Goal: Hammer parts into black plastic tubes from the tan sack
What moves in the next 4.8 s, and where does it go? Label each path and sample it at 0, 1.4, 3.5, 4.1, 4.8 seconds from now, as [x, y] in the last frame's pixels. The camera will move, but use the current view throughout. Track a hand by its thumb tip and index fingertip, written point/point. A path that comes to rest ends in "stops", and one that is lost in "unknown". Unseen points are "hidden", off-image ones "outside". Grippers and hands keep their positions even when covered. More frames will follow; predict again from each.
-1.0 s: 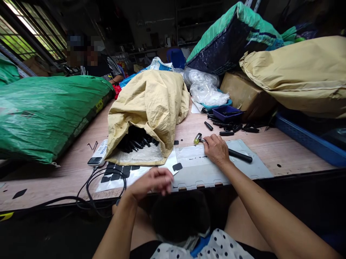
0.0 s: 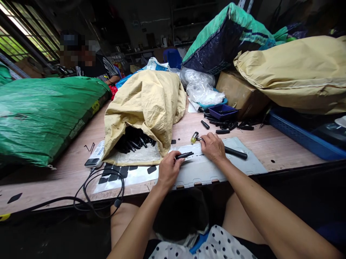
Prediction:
small hammer with yellow tip and black handle: [220, 147] [212, 163] [222, 149] stops
black plastic tube: [184, 155] [182, 154] [186, 155] [214, 210] hidden
left hand: [181, 159]/[180, 156] [181, 155]/[184, 153] [193, 166]/[204, 157] [214, 214]/[215, 205] [192, 200]/[196, 200]
right hand: [202, 141]/[201, 139] [193, 153]/[186, 148] [202, 143]/[201, 140] stops

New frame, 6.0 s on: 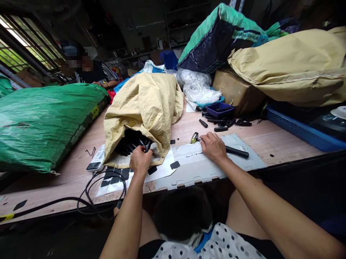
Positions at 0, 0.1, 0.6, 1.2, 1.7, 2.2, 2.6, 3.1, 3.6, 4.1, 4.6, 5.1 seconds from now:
small hammer with yellow tip and black handle: [221, 147] [221, 147] [221, 147] [220, 146] [219, 148] [211, 161] [214, 160] [218, 149] stops
black plastic tube: [147, 147] [143, 150] [182, 155] [180, 153] [181, 153] [181, 154] [181, 154] [181, 154] [181, 153] [180, 153] [215, 226] hidden
left hand: [150, 149]/[146, 149] [147, 151]/[143, 149] [183, 157]/[183, 153] [181, 156]/[180, 153] [182, 156]/[181, 152] [182, 156]/[181, 153] [183, 156]/[182, 152] [181, 155]/[182, 152] [178, 150]/[179, 158] [177, 149]/[177, 159] [213, 230]/[210, 222] [191, 202]/[191, 198]
right hand: [202, 141]/[200, 138] [202, 141]/[200, 138] [202, 141]/[200, 138] [202, 141]/[202, 140] [200, 141]/[197, 137] [192, 153]/[184, 147] [196, 151]/[190, 146] [200, 142]/[197, 140] stops

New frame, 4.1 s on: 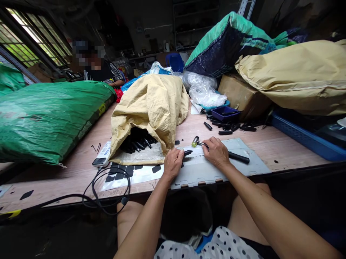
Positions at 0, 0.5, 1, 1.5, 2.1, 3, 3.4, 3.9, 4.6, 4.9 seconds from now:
small hammer with yellow tip and black handle: [222, 151] [222, 151] [222, 151] [222, 151] [222, 151] [222, 151] [221, 158] [218, 169] [225, 155] [224, 152]
black plastic tube: [185, 153] [217, 228] hidden hidden hidden hidden hidden hidden hidden hidden
black plastic tube: hidden hidden hidden hidden [145, 148] [190, 158] stops
left hand: [182, 150]/[182, 160] [216, 231]/[213, 223] [193, 203]/[192, 200] [145, 140]/[146, 141] [145, 145]/[143, 148] [192, 162]/[191, 157] [190, 160]/[190, 157] stops
right hand: [204, 145]/[203, 144] [204, 145]/[203, 144] [204, 145]/[203, 144] [204, 145]/[203, 144] [204, 145]/[203, 144] [204, 145]/[202, 143] [204, 148]/[199, 143] [199, 159]/[192, 154] [207, 147]/[203, 142] [205, 146]/[202, 143]

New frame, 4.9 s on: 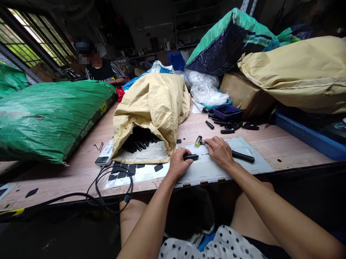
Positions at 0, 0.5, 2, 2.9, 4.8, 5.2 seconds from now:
left hand: [191, 160]/[191, 156] [190, 161]/[191, 156] [194, 160]/[192, 157] [193, 159]/[192, 157] [202, 215]/[204, 208] [145, 140]/[144, 143]
right hand: [207, 145]/[204, 142] [207, 145]/[205, 142] [193, 161]/[195, 157] [193, 160]/[197, 160] [206, 146]/[206, 143] [206, 146]/[206, 143]

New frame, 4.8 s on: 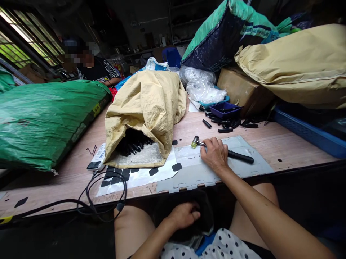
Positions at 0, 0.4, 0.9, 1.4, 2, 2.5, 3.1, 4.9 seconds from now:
small hammer with yellow tip and black handle: [223, 152] [223, 152] [223, 152] [223, 152] [223, 153] [217, 165] [223, 153] [222, 148]
black plastic tube: hidden hidden [135, 150] [183, 158] [187, 157] [186, 158] [186, 157] hidden
left hand: [200, 219]/[202, 211] [138, 143]/[138, 145] [139, 152]/[135, 151] [183, 160]/[184, 157] [186, 160]/[186, 156] [185, 160]/[185, 157] [185, 161]/[185, 157] [197, 208]/[201, 208]
right hand: [203, 147]/[203, 144] [203, 147]/[203, 144] [203, 147]/[203, 144] [203, 146]/[203, 144] [203, 143]/[200, 140] [195, 157]/[188, 154] [202, 144]/[199, 141] [204, 144]/[202, 142]

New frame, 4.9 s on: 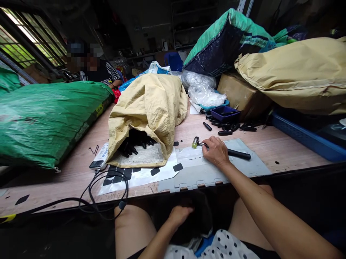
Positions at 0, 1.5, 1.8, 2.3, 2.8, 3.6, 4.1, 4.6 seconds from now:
small hammer with yellow tip and black handle: [222, 150] [222, 150] [222, 150] [220, 154] [217, 163] [224, 154] stops
left hand: [196, 208]/[200, 209] [187, 161]/[187, 157] stops
right hand: [205, 145]/[202, 143] [204, 145]/[202, 143] [203, 145]/[202, 143] [201, 145]/[197, 142] [197, 155]/[189, 148] [206, 146]/[201, 142] [204, 147]/[202, 144] [204, 147]/[203, 145]

